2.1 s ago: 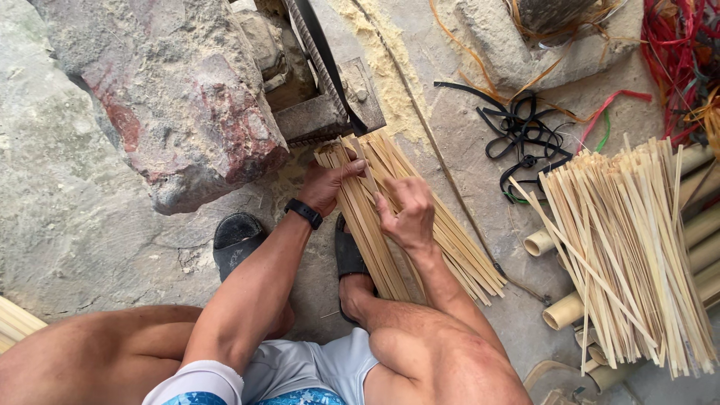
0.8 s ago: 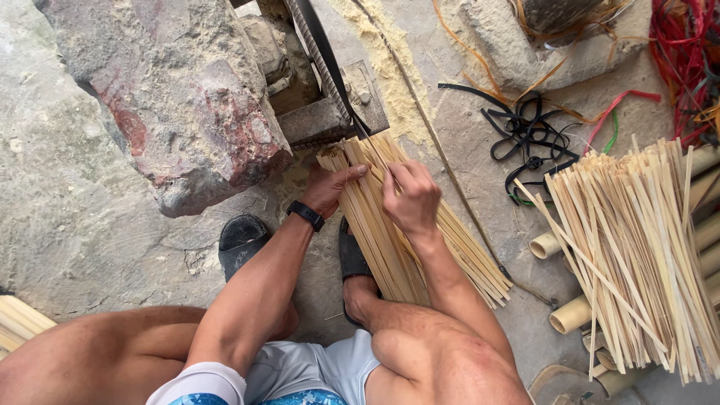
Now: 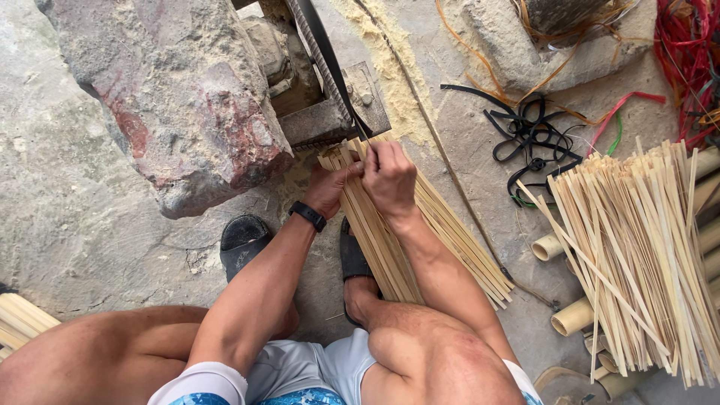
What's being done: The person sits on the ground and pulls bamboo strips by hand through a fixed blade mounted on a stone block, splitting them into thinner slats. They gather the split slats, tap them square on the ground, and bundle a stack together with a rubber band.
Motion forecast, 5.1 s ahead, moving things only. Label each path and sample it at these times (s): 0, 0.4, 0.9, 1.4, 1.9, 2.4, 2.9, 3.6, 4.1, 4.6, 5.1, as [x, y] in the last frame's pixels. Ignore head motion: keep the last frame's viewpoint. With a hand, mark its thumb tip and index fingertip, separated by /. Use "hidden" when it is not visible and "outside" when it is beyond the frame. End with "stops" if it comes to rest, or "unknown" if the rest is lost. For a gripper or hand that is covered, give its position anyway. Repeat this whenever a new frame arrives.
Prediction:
bunch of flat bamboo strips: [374, 231] [373, 229] [373, 228] [372, 228] [371, 230] [371, 230] [371, 228] [371, 228] [369, 228] [352, 232] [362, 229]
single thin bamboo strip: [372, 152] [392, 200] [389, 175] [372, 149] [385, 172] [383, 168] [382, 164] [386, 176] [386, 200] [385, 190] [383, 180]
left hand: [362, 163]/[362, 157] [365, 165]/[365, 157] [365, 167]/[362, 158] [361, 167]/[362, 162] [364, 164]/[363, 157] [366, 172]/[365, 160] [359, 163]/[364, 158] [364, 170]/[364, 153] [365, 168]/[364, 161] [335, 191]/[340, 176] [355, 171]/[358, 162]
right hand: [371, 149]/[372, 151] [386, 191]/[387, 183] [386, 169]/[387, 163] [371, 150]/[371, 152] [385, 177]/[382, 176] [385, 193]/[391, 180] [381, 164]/[380, 165] [383, 175]/[383, 171] [385, 195]/[387, 184] [362, 197]/[371, 189] [393, 200]/[396, 198]

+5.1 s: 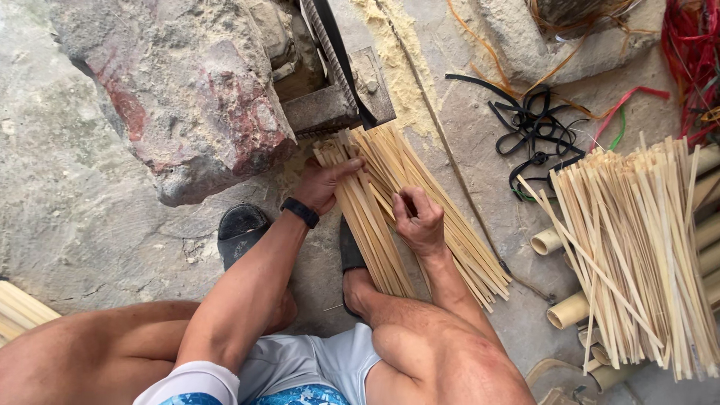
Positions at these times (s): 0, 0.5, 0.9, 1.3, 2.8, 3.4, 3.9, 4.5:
single thin bamboo strip: [386, 171] [385, 160] [402, 191] [392, 167] hidden [379, 149] [391, 192] [379, 154]
left hand: [358, 161]/[361, 152] [365, 148]/[371, 147] [368, 150]/[368, 142] [366, 156]/[363, 150] [369, 162]/[369, 150] [368, 158]/[371, 144] [371, 157]/[370, 145] [365, 156]/[362, 148]
right hand: [396, 191]/[398, 189] [381, 153]/[383, 157] [394, 174]/[393, 170] [388, 156]/[388, 155] [401, 184]/[405, 171] [380, 150]/[379, 147] [392, 191]/[392, 179] [380, 152]/[379, 153]

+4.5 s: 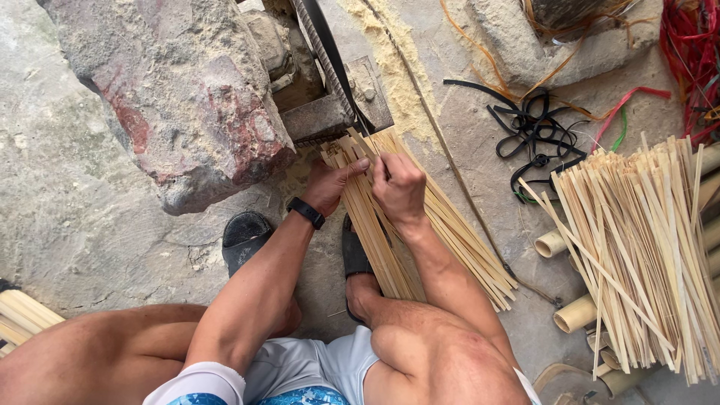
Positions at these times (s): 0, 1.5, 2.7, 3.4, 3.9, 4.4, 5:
single thin bamboo strip: [378, 160] [377, 156] [390, 174] [397, 186] [394, 178] [391, 171] [387, 193]
right hand: [379, 158]/[378, 159] [376, 157]/[377, 155] [388, 176]/[387, 172] [392, 178]/[390, 171] [390, 190]/[396, 176] [389, 171]/[389, 163] [385, 190]/[387, 181]

